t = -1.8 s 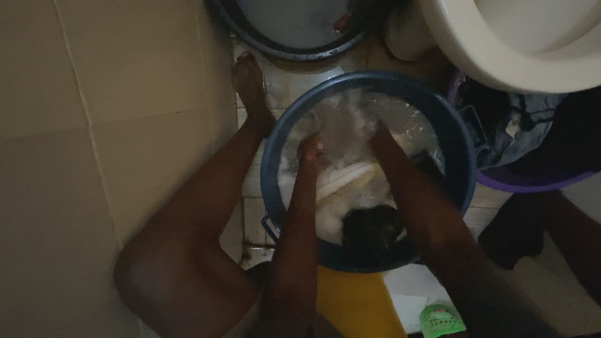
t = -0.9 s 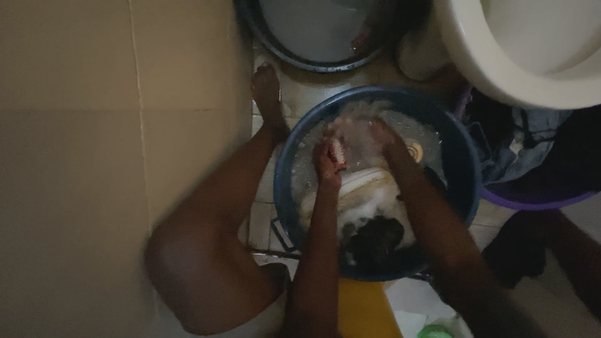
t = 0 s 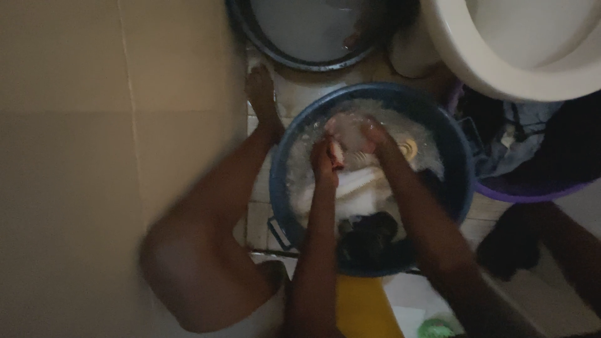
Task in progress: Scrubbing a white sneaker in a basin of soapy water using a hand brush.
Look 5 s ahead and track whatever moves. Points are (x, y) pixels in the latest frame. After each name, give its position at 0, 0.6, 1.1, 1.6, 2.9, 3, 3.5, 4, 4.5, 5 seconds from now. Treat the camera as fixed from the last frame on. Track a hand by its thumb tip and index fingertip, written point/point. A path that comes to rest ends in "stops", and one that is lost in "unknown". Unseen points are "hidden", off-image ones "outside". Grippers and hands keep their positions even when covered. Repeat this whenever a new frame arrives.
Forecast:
white sneaker with tan sole: (377, 152) (377, 152) (377, 152) (377, 152) (439, 199) (429, 209) (400, 212) (373, 211) (382, 216) (384, 213)
red and black hand brush: (335, 153) (361, 176) (380, 193) (389, 178) (463, 231) (467, 240) (420, 226) (389, 231) (377, 211) (383, 215)
left hand: (329, 140)/(330, 148) (361, 163)/(368, 158) (379, 168)/(386, 170) (386, 158)/(397, 159) (406, 218)/(389, 187) (409, 228)/(389, 194) (396, 202)/(390, 167) (370, 215)/(355, 199) (368, 223)/(363, 213) (372, 219)/(366, 209)
right hand: (348, 125)/(346, 127) (377, 170)/(380, 164) (421, 245)/(426, 244) (497, 208)/(497, 202) (501, 223)/(472, 212) (511, 233)/(473, 217) (440, 216)/(427, 201) (367, 238)/(382, 219) (363, 217)/(375, 207) (370, 215)/(384, 207)

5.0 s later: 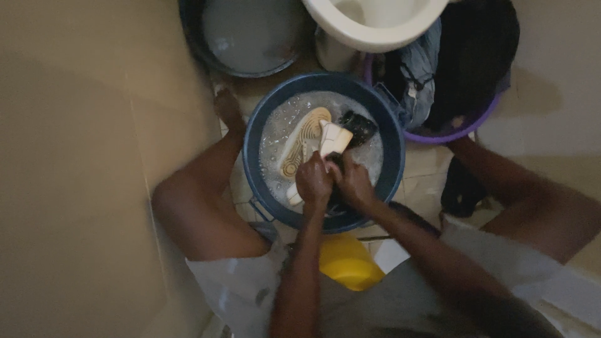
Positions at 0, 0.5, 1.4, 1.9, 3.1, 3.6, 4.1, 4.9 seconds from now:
white sneaker with tan sole: (328, 150) (326, 150) (332, 146) (343, 152) (327, 179) (315, 155) (328, 171) (332, 172)
red and black hand brush: (334, 162) (341, 157) (339, 155) (363, 151) (332, 127) (333, 156) (336, 138) (346, 119)
left hand: (327, 167)/(320, 160) (323, 169)/(318, 163) (327, 166)/(321, 158) (343, 148)/(332, 150) (310, 127)/(295, 133) (295, 127)/(312, 136) (300, 128)/(312, 136) (325, 132)/(321, 127)
right hand: (323, 163)/(335, 158) (333, 154)/(338, 142) (329, 156)/(338, 151) (362, 136)/(358, 132) (323, 119)/(338, 117) (327, 161)/(338, 154) (330, 150)/(338, 143) (346, 115)/(354, 121)

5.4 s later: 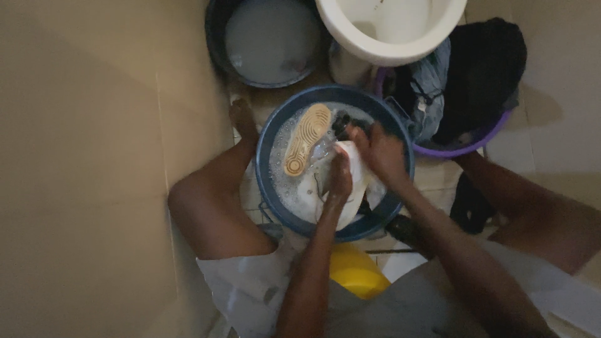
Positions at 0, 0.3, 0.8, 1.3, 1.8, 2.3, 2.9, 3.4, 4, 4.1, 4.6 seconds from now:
white sneaker with tan sole: (346, 183) (342, 177) (327, 156) (333, 151) (334, 153) (327, 156) (349, 159) (342, 138) (329, 136) (334, 133) (327, 143)
red and black hand brush: (356, 131) (359, 136) (351, 152) (364, 143) (365, 146) (362, 155) (387, 146) (364, 157) (361, 126) (363, 128) (368, 138)
left hand: (345, 153)/(349, 149) (333, 146)/(338, 146) (351, 152)/(347, 150) (357, 157)/(347, 149) (361, 162)/(357, 153) (359, 158)/(355, 160) (377, 178)/(373, 164) (334, 153)/(323, 138) (307, 135)/(319, 142) (307, 132)/(317, 141) (303, 146)/(304, 156)
right hand: (352, 130)/(361, 138) (358, 127)/(366, 129) (346, 150)/(355, 152) (361, 134)/(364, 139) (359, 143)/(372, 143) (355, 157)/(367, 156) (393, 138)/(392, 149) (364, 147)/(362, 160) (350, 127)/(359, 122) (351, 129)/(360, 126) (365, 139)/(361, 141)

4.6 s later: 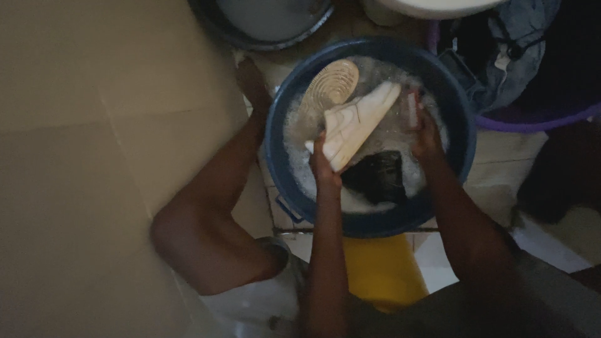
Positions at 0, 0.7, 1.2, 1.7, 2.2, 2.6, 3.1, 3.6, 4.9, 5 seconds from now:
white sneaker with tan sole: (355, 124) (373, 113) (374, 114) (361, 120) (361, 115) (369, 115) (367, 113) (348, 116) (352, 121) (352, 120)
red and black hand brush: (413, 110) (378, 158) (375, 147) (382, 99) (357, 111) (362, 114) (353, 127) hidden (346, 133) (344, 136)
left hand: (322, 132)/(326, 137) (362, 120)/(333, 125) (365, 122)/(346, 122) (353, 118)/(340, 121) (343, 112)/(331, 120) (346, 116)/(337, 121) (336, 124)/(328, 134) (314, 124)/(321, 126) (336, 127)/(333, 139) (332, 135)/(341, 140)
right hand: (409, 112)/(403, 113) (368, 165)/(386, 146) (361, 154)/(376, 133) (374, 104)/(383, 89) (349, 120)/(357, 101) (355, 124)/(362, 103) (364, 135)/(369, 120) (402, 119)/(401, 129) (345, 135)/(360, 121) (340, 150)/(356, 137)

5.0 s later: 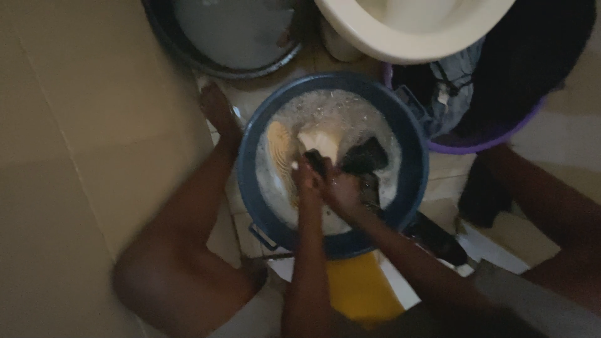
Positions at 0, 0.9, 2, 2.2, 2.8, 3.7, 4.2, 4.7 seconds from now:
white sneaker with tan sole: (317, 146) (321, 140) (324, 161) (312, 148) (301, 157) (300, 143) (331, 141) (331, 141)
red and black hand brush: (316, 162) (351, 115) (340, 139) (322, 149) (350, 127) (317, 141) (344, 175) (337, 181)
left hand: (300, 161)/(308, 165) (310, 136)/(310, 134) (305, 151)/(319, 147) (314, 144)/(305, 144) (296, 164)/(289, 150) (295, 150)/(316, 152) (333, 161)/(351, 162) (327, 162)/(338, 163)
right hand: (313, 176)/(326, 162) (356, 114)/(347, 114) (330, 144)/(345, 133) (314, 150)/(329, 142) (333, 119)/(335, 104) (313, 144)/(320, 144) (403, 159)/(383, 174) (390, 202)/(384, 210)

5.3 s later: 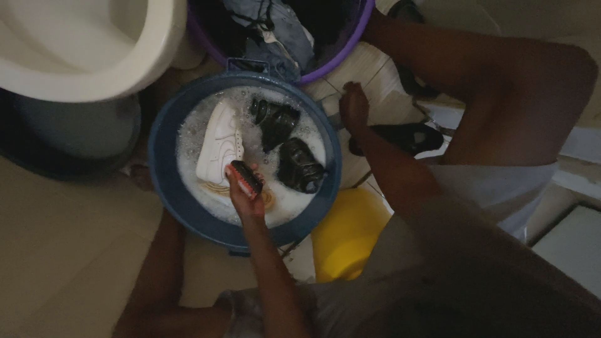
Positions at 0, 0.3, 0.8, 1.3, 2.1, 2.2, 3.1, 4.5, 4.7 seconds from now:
red and black hand brush: (245, 178) (254, 175) (252, 173) (249, 171) (192, 186) (198, 183) (218, 177) (281, 161) (271, 152)
small pale soap bar: hidden hidden hidden (349, 87) (226, 115) hidden hidden (348, 107) hidden
left hand: (223, 169)/(240, 163) (264, 174)/(253, 175) (265, 158)/(264, 164) (244, 164)/(244, 164) (167, 189)/(186, 179) (177, 187)/(192, 178) (199, 176)/(207, 172) (264, 148)/(274, 150) (252, 139)/(262, 138)
right hand: (345, 86)/(345, 87) (319, 102)/(323, 93) (323, 100)/(326, 99) (340, 82)/(345, 80) (231, 134)/(225, 115) (215, 109)/(224, 112) (210, 128)/(214, 124) (345, 105)/(349, 103) (309, 101)/(311, 101)

